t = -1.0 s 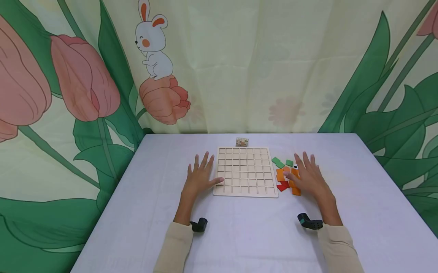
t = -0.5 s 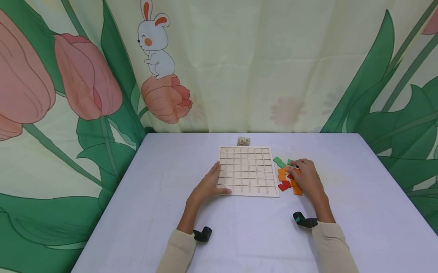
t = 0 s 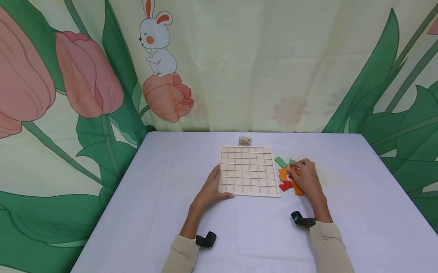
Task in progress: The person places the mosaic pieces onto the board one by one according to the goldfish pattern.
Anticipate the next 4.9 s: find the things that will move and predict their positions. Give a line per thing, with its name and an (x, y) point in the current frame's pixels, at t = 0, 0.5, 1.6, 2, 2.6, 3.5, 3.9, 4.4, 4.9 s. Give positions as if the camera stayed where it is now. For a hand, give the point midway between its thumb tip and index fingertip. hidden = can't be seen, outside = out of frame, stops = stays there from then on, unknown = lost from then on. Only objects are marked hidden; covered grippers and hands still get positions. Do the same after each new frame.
peach round mosaic piece: (289, 169) (289, 169) (290, 168) (291, 167) (274, 165) (247, 162) (239, 163) (232, 163) (226, 161)
right hand: (293, 169) (292, 168) (294, 168) (295, 167) (276, 165) (248, 162) (240, 162) (233, 163) (227, 161)

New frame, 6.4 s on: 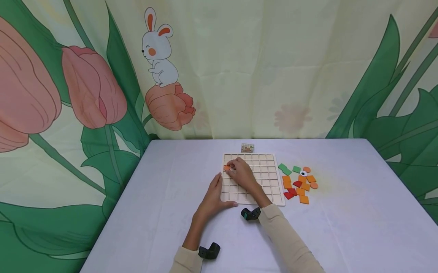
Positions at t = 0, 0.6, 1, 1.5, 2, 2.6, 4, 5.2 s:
right hand: (229, 169) (233, 170) (243, 170) (269, 165) (290, 165) (304, 166) (310, 170) (302, 165)

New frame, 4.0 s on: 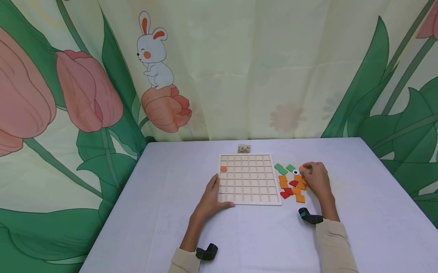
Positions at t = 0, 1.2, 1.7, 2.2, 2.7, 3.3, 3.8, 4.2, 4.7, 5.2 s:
peach round mosaic piece: (302, 169) (295, 165) (271, 165) (249, 167) (233, 178) (225, 181) stops
right hand: (306, 169) (297, 164) (273, 163) (250, 167) (233, 179) (225, 181) stops

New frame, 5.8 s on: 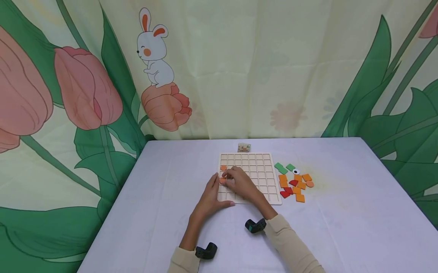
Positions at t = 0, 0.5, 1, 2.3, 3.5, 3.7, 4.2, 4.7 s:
peach round mosaic piece: (309, 184) (309, 184) (309, 184) (310, 183) (312, 181) (313, 180) (309, 175) (292, 171)
right hand: (225, 180) (240, 171) (271, 166) (311, 183) (314, 182) (314, 181) (311, 176) (294, 171)

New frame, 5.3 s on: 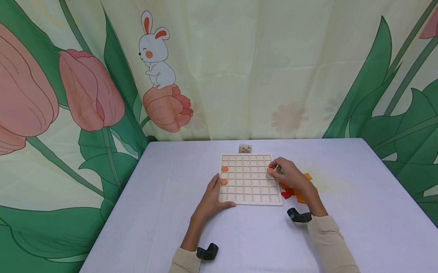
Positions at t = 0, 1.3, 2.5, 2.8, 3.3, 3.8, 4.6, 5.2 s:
peach round mosaic piece: (270, 171) (233, 188) stops
right hand: (272, 171) (233, 189) (233, 190) (233, 190) (233, 189) (243, 184) (277, 179) (293, 181)

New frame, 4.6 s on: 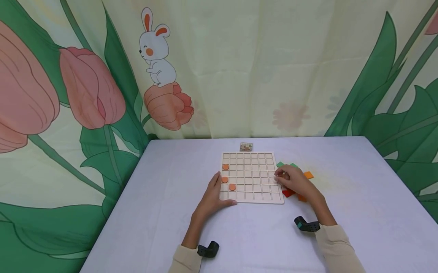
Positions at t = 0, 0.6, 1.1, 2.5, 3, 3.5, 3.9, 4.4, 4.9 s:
red fan-shaped mosaic piece: (296, 182) (296, 182) (296, 182) (297, 179) (298, 180) (290, 176) (271, 171) (252, 171) (244, 169)
right hand: (278, 178) (294, 180) (298, 182) (298, 182) (301, 182) (294, 178) (275, 173) (255, 172) (246, 169)

